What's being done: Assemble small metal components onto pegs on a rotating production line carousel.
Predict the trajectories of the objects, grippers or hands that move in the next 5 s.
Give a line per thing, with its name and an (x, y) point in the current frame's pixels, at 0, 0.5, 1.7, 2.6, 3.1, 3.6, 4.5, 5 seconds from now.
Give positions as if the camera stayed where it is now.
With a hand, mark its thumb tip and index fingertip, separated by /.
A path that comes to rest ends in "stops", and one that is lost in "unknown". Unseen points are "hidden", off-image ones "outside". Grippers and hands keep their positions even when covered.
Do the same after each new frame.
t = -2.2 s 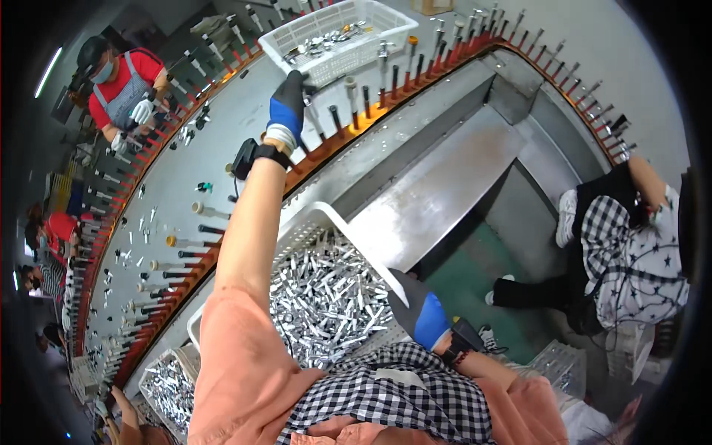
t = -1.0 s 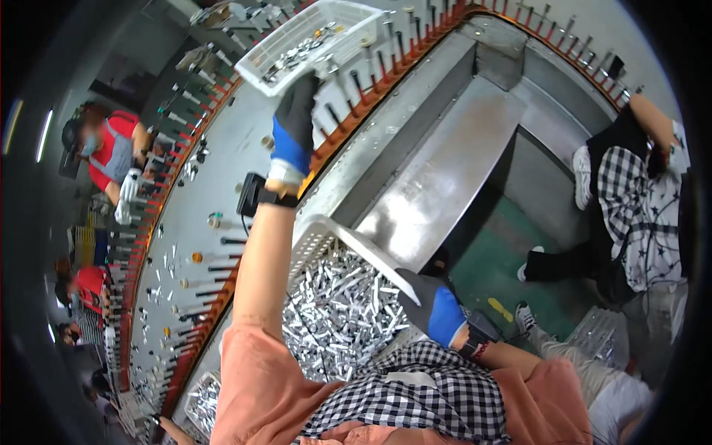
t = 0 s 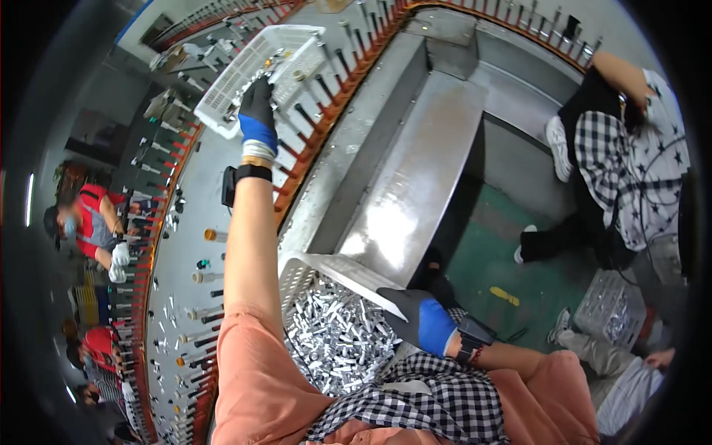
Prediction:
white perforated basket with red tag: (337, 328) (327, 337) (329, 344) (328, 335) (332, 348) (333, 346) (318, 364) (321, 343)
left hand: (266, 84)/(267, 78) (318, 256)/(328, 254) (231, 324)/(236, 327) (233, 314)/(240, 316) (233, 333)/(241, 336) (230, 316)/(235, 325) (248, 329)/(247, 323) (368, 330)/(355, 301)
right hand: (387, 315)/(383, 291) (390, 309)/(386, 288) (220, 209)/(228, 212) (313, 36)/(311, 36) (341, 16)/(329, 9) (282, 135)/(270, 147) (329, 271)/(312, 272) (329, 280)/(310, 270)

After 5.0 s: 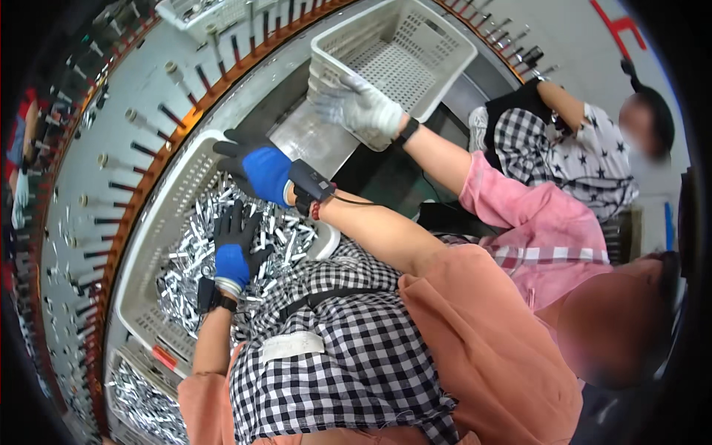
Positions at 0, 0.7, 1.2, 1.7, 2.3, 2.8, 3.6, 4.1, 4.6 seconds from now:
white perforated basket with red tag: (217, 256) (215, 249) (236, 264) stops
stack of white perforated baskets: (392, 69) (392, 69) (392, 69) (392, 69) (392, 69) (392, 69) (378, 83) (391, 54) (380, 88)
left hand: (265, 249)/(256, 213) (161, 77)/(175, 65) (215, 140)/(215, 153) (136, 210)/(140, 218) (157, 99)/(157, 85) (189, 36)/(196, 48) (335, 115)/(327, 117) (316, 83)/(309, 77) (269, 73)/(260, 100)
right hand: (235, 180)/(218, 166) (248, 174)/(227, 164) (247, 158)/(234, 143) (178, 12)/(173, 37) outside/(319, 15) outside outside (385, 66)/(359, 58) outside

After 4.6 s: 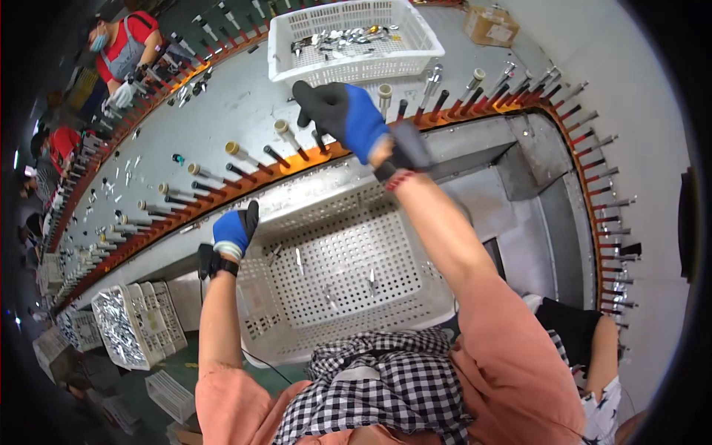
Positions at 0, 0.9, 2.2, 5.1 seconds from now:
stack of white perforated baskets: (345, 273) (342, 275) (345, 255) (347, 265)
left hand: (256, 206)/(247, 222) (254, 202)/(254, 209) (263, 196)/(258, 206) (252, 212)/(251, 219)
right hand: (300, 96)/(311, 125) (374, 161)/(362, 155) (426, 51)/(410, 62) (472, 50)/(458, 49)

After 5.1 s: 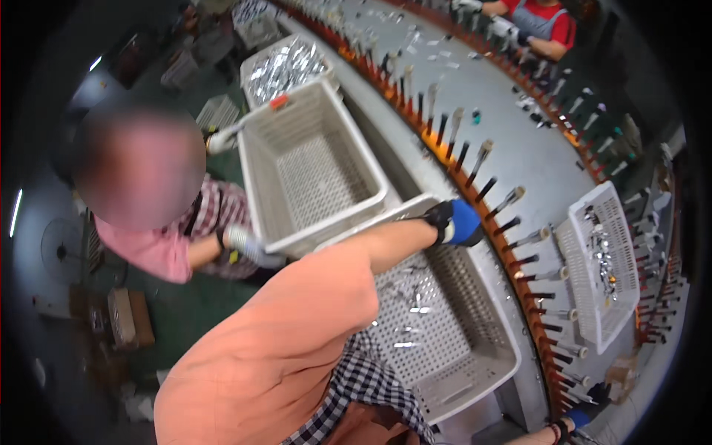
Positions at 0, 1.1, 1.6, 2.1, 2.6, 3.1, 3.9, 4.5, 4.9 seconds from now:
white perforated basket with red tag: (311, 172) (331, 129) (373, 165) (365, 177) (360, 153) (356, 155) (366, 158) (376, 163) (377, 173)
stack of white perforated baskets: (428, 317) (427, 312) (433, 328) (416, 308) (404, 287) (406, 248) stops
small chrome pump part: hidden hidden hidden hidden hidden hidden hidden (477, 71) (391, 165)
left hand: (470, 228)/(463, 227) (404, 153)/(410, 148) (444, 211)/(449, 213) (450, 204)/(451, 221) (406, 153)/(413, 167) (405, 98)/(414, 99) (477, 80)/(494, 92) (464, 89)/(464, 93) (452, 70)/(464, 87)
right hand: (609, 389)/(610, 377) (394, 353)/(400, 345) (359, 276)/(378, 274) (359, 252)/(354, 260) (366, 271)/(374, 273) (333, 157)/(338, 159) (344, 160)/(340, 168) (343, 161)/(344, 162) (341, 167)/(345, 167)

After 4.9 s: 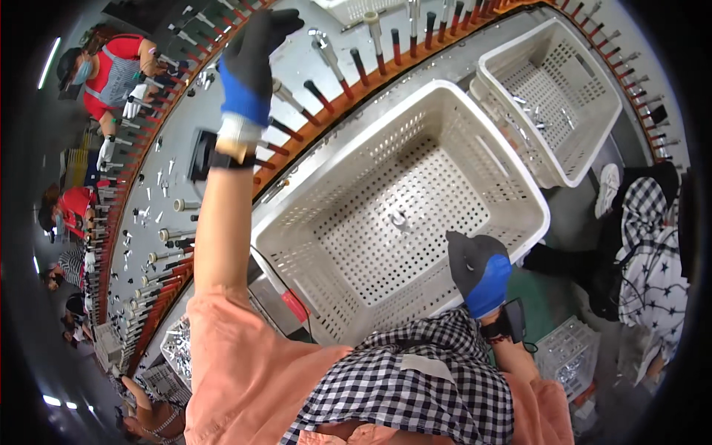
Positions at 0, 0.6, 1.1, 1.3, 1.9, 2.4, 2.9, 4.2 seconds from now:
white perforated basket with red tag: (398, 217) (409, 211) (395, 221) (455, 217) (419, 223) (407, 224) (397, 230) (401, 223)
small chrome pump part: (320, 42) outside hidden hidden hidden hidden hidden hidden
left hand: (279, 23)/(304, 24) outside outside outside (324, 138)/(329, 134) (276, 183)/(271, 181) (276, 186)/(272, 203) (270, 188)/(269, 197)
right hand: (456, 248)/(455, 240) (453, 246)/(453, 241) (428, 246)/(437, 251) (445, 241)/(453, 253) (436, 229)/(444, 236) (454, 247)/(459, 250) (416, 62)/(387, 52) outside

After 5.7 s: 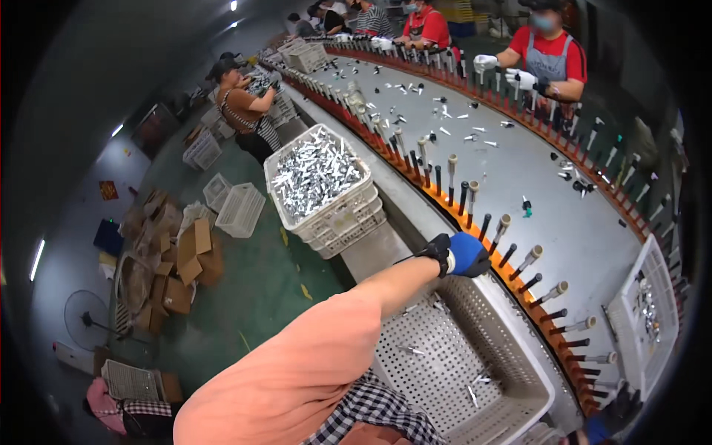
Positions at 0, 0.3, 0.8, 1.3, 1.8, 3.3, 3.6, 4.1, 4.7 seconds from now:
white perforated basket with red tag: (456, 362) (455, 360) (450, 367) (449, 372) (419, 348) (419, 332) (430, 337) stops
small chrome pump part: hidden hidden hidden hidden hidden (574, 355) (548, 357) (492, 307) hidden
small chrome pump part: hidden hidden hidden hidden hidden (629, 372) (629, 372) (597, 320) hidden
left hand: (492, 267)/(482, 265) (487, 265)/(476, 264) (476, 265)/(467, 262) (495, 265)/(489, 262) (450, 211)/(445, 208) (446, 203)/(439, 204) (489, 310)/(507, 295) (502, 328)/(508, 318) (462, 279)/(483, 279)

